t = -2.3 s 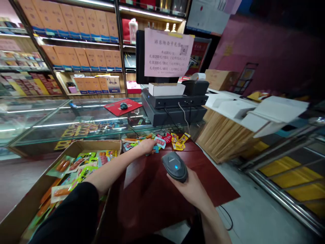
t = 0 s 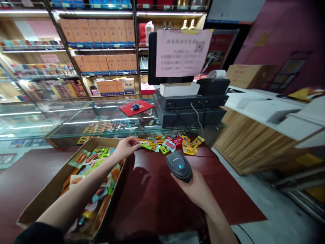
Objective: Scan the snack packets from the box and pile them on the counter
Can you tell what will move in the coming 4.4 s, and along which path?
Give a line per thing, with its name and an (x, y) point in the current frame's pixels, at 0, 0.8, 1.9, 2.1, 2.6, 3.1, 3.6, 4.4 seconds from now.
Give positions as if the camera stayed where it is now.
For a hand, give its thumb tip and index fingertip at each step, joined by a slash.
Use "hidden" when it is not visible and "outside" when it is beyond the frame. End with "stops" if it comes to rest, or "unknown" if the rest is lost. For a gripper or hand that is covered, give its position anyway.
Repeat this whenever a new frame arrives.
gray barcode scanner: (179, 165) (206, 174) (142, 169) (142, 169) (141, 170) (150, 170) (192, 168) (215, 169)
blue and red snack packet: (170, 144) (168, 153) (131, 152) (131, 152) (120, 148) (116, 156) stops
left hand: (142, 146)/(139, 145) (167, 152)/(169, 151) (124, 153)/(122, 151) (124, 154)/(122, 151) (114, 146)/(113, 146) (120, 146)/(118, 144) (170, 151)/(167, 149) (188, 159)/(189, 148)
right hand: (173, 174)/(173, 165) (200, 179)/(199, 169) (138, 180)/(138, 170) (138, 180)/(138, 170) (137, 182)/(137, 172) (145, 181)/(145, 169) (187, 175)/(185, 166) (209, 173)/(208, 166)

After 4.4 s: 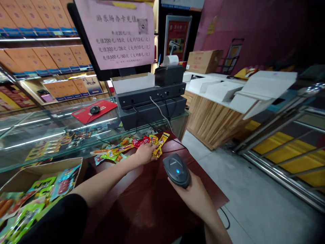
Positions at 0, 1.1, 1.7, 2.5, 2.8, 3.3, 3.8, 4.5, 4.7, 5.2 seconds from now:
gray barcode scanner: (177, 170) (123, 199) (120, 207) (103, 208) (106, 208) (162, 194) (177, 183) (101, 219) (83, 235) outside
long yellow snack packet: (162, 140) (106, 172) (104, 171) hidden hidden hidden hidden hidden hidden hidden
small yellow snack packet: (156, 152) (108, 191) stops
small yellow snack pouch: (153, 140) (153, 140) (153, 140) (153, 140) (153, 140) (153, 140) (147, 149) hidden hidden hidden
clear mini sausage packet: hidden hidden hidden hidden hidden hidden hidden (67, 199) (49, 209) (46, 213)
left hand: (157, 160)/(157, 146) (85, 183)/(91, 171) (76, 186)/(83, 172) unknown
right hand: (171, 178)/(171, 168) (114, 216)/(119, 198) (111, 225)/(116, 204) (95, 230)/(99, 205) (98, 230)/(102, 206) (153, 208)/(156, 191) (171, 193)/(171, 181) (93, 241)/(95, 216) outside/(77, 233) outside/(67, 240)

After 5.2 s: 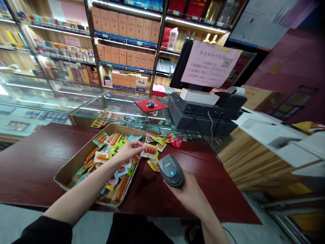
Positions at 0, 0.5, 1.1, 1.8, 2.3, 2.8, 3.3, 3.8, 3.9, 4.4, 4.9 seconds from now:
gray barcode scanner: (171, 171) (169, 170) (167, 172) (162, 175) (163, 173) (164, 169) (167, 165) (167, 166) (166, 166) (158, 161) (178, 162)
small yellow snack pouch: hidden hidden hidden hidden hidden hidden (152, 147) (151, 141) (148, 142) (145, 146) (133, 134)
left hand: (148, 148)/(144, 149) (148, 148)/(144, 150) (148, 148)/(144, 150) (148, 147)/(145, 150) (148, 146)/(146, 149) (147, 145)/(145, 148) (144, 144)/(148, 145) (145, 144)/(143, 143) (144, 145)/(141, 141) (145, 149)/(146, 143) (134, 135)/(132, 130)
right hand: (168, 181)/(165, 168) (166, 179)/(164, 167) (165, 182)/(162, 168) (160, 185)/(157, 170) (161, 183)/(157, 170) (162, 178)/(159, 167) (162, 173)/(161, 164) (163, 175)/(161, 165) (162, 175)/(160, 164) (155, 172)/(153, 164) (171, 171)/(170, 162)

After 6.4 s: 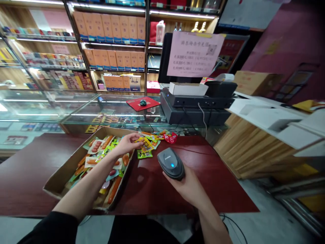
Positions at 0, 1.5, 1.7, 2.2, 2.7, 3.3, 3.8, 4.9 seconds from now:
gray barcode scanner: (171, 163) (155, 144) (157, 142) (170, 138) (166, 144) (165, 144) (164, 143) (173, 136)
small yellow snack packet: (145, 142) (108, 136) hidden hidden hidden hidden hidden hidden
lime green snack packet: (145, 154) (145, 154) (145, 154) (150, 152) (146, 135) (146, 136) (146, 135) (97, 150)
left hand: (145, 144)/(142, 140) (111, 128)/(106, 126) (132, 139)/(131, 137) (147, 154)/(147, 151) (148, 136)/(145, 134) (148, 137)/(146, 135) (147, 137)/(146, 135) (106, 137)/(102, 136)
right hand: (165, 172)/(165, 164) (150, 153)/(150, 144) (152, 151)/(152, 143) (169, 147)/(166, 139) (166, 152)/(162, 147) (164, 152)/(160, 146) (164, 152)/(160, 146) (171, 145)/(168, 138)

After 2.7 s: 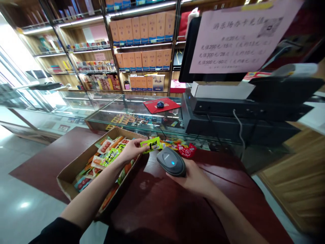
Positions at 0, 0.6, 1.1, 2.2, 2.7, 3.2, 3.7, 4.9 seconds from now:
gray barcode scanner: (171, 162) (169, 162) (169, 160) (183, 153) (192, 149) (193, 150) (187, 153) (173, 163)
lime green snack packet: (151, 144) (151, 145) (151, 144) (97, 154) hidden hidden hidden hidden
long yellow snack packet: hidden hidden hidden hidden (168, 146) hidden hidden (142, 140)
left hand: (151, 147)/(150, 144) (151, 148)/(151, 144) (150, 148)/(151, 144) (103, 143)/(104, 140) (161, 151)/(162, 148) (174, 146)/(172, 145) unknown
right hand: (169, 173)/(166, 165) (165, 173)/(161, 163) (167, 172)/(164, 162) (177, 164)/(176, 154) (185, 159)/(184, 150) (187, 160)/(185, 149) (182, 164)/(181, 154) (171, 175)/(167, 168)

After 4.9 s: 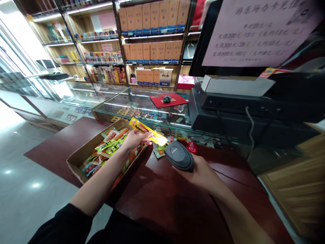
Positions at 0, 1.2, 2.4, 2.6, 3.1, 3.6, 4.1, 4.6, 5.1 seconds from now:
gray barcode scanner: (179, 156) (189, 152) (217, 147) (211, 148) (183, 156) (184, 155) (186, 156) (183, 157) (188, 155)
long yellow snack packet: (148, 132) hidden (113, 141) stops
red snack packet: (192, 147) hidden (188, 150) (178, 149) (161, 139) (163, 139) (155, 134) (122, 134) (122, 134)
right hand: (176, 167)/(173, 160) (183, 163)/(182, 151) (207, 158)/(207, 147) (202, 159)/(202, 146) (179, 166)/(177, 157) (180, 166)/(178, 157) (182, 167)/(179, 155) (180, 168)/(177, 156) (186, 166)/(182, 157)

